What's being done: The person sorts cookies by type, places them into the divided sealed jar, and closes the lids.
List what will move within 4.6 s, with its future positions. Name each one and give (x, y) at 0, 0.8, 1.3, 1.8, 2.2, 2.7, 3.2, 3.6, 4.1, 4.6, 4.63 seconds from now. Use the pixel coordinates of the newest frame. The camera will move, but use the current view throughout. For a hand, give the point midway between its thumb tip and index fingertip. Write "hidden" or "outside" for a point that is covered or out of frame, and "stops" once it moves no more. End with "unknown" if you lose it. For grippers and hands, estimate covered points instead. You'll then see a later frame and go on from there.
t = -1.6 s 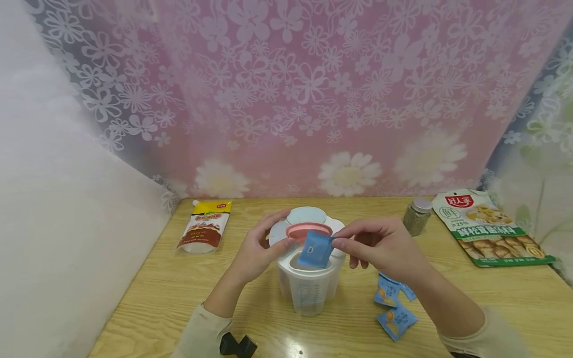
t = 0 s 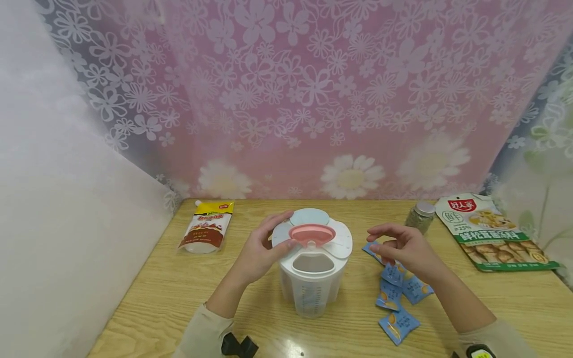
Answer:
small blue cookie packet: (374, 252) (374, 252) (376, 250) (378, 249) (378, 247) (376, 245) (373, 246) (357, 243) (317, 248) (313, 254) (313, 255)
right hand: (376, 240) (377, 239) (378, 243) (380, 237) (381, 234) (383, 233) (383, 233) (370, 228) (337, 239) (335, 252) (336, 251)

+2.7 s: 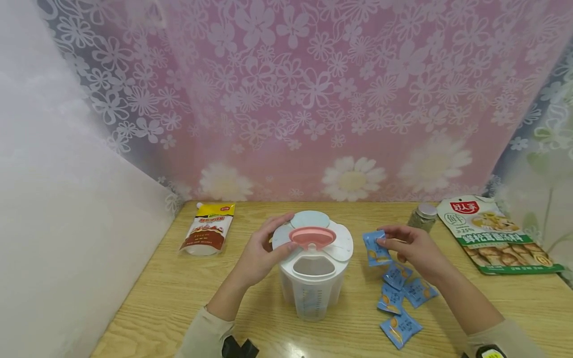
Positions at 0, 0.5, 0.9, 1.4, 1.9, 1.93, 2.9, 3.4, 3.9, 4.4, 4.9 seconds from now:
small blue cookie packet: (377, 248) (374, 248) (357, 246) (317, 251) (313, 257) (313, 257) hidden hidden hidden hidden hidden
right hand: (384, 235) (384, 235) (371, 231) (337, 242) (336, 254) (337, 253) (362, 254) (379, 267) (388, 271) (394, 269) (398, 266)

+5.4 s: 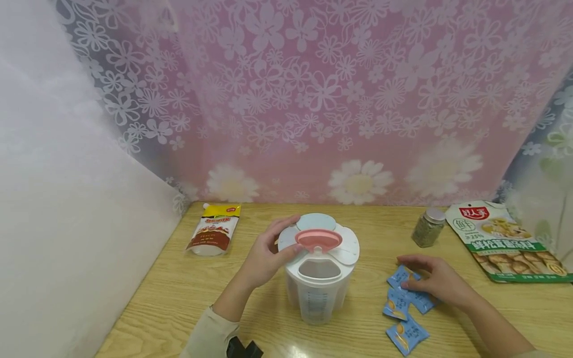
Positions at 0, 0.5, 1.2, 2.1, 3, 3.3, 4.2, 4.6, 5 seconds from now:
small blue cookie packet: (402, 279) (403, 273) (400, 263) (389, 252) (322, 258) (316, 268) hidden hidden hidden
right hand: (405, 270) (407, 264) (404, 256) (402, 249) (344, 256) (341, 261) (385, 258) (395, 278) (399, 290)

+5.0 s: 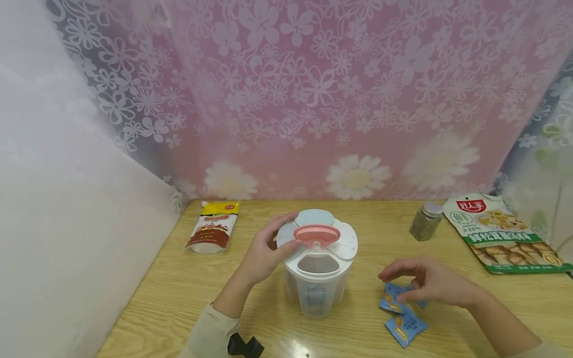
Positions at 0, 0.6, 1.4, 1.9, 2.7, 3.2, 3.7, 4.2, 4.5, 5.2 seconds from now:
small blue cookie packet: (394, 299) (396, 298) (395, 299) (395, 286) (392, 273) (386, 262) (361, 251) (330, 252) (318, 265) (318, 265)
right hand: (397, 284) (397, 288) (392, 286) (393, 276) (395, 262) (397, 251) (383, 242) (352, 245) (345, 252) (393, 276)

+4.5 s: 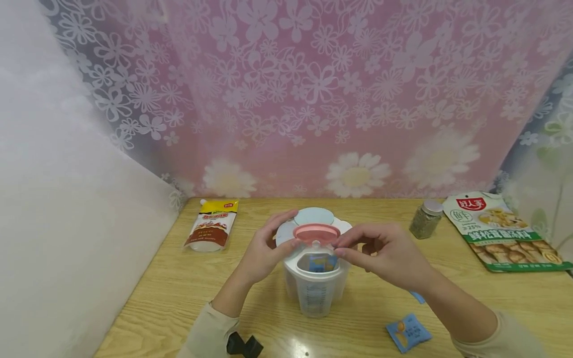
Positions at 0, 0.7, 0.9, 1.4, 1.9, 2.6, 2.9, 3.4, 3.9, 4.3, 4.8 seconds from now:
small blue cookie packet: (408, 333) (408, 333) (408, 333) (408, 333) (410, 334) (401, 331) (395, 317) (390, 290) (385, 271) (358, 255) (322, 256)
right hand: (345, 252) (394, 276) (399, 292) (408, 317) (404, 324) (396, 323) (392, 309) (394, 278) (393, 258) (374, 243) (339, 247)

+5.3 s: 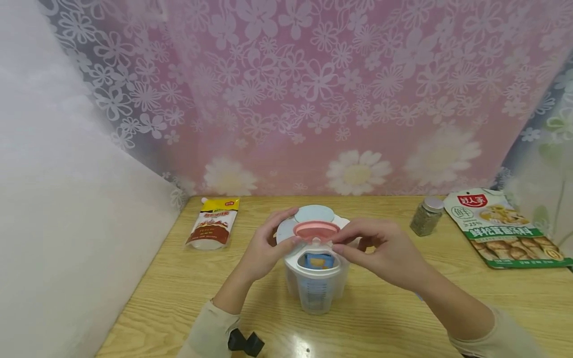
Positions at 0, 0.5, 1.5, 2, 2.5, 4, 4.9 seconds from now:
small blue cookie packet: (424, 284) (424, 284) (424, 284) (421, 283) (424, 280) (368, 246) (317, 261)
right hand: (342, 248) (378, 247) (421, 271) (421, 278) (415, 270) (383, 230) (349, 225)

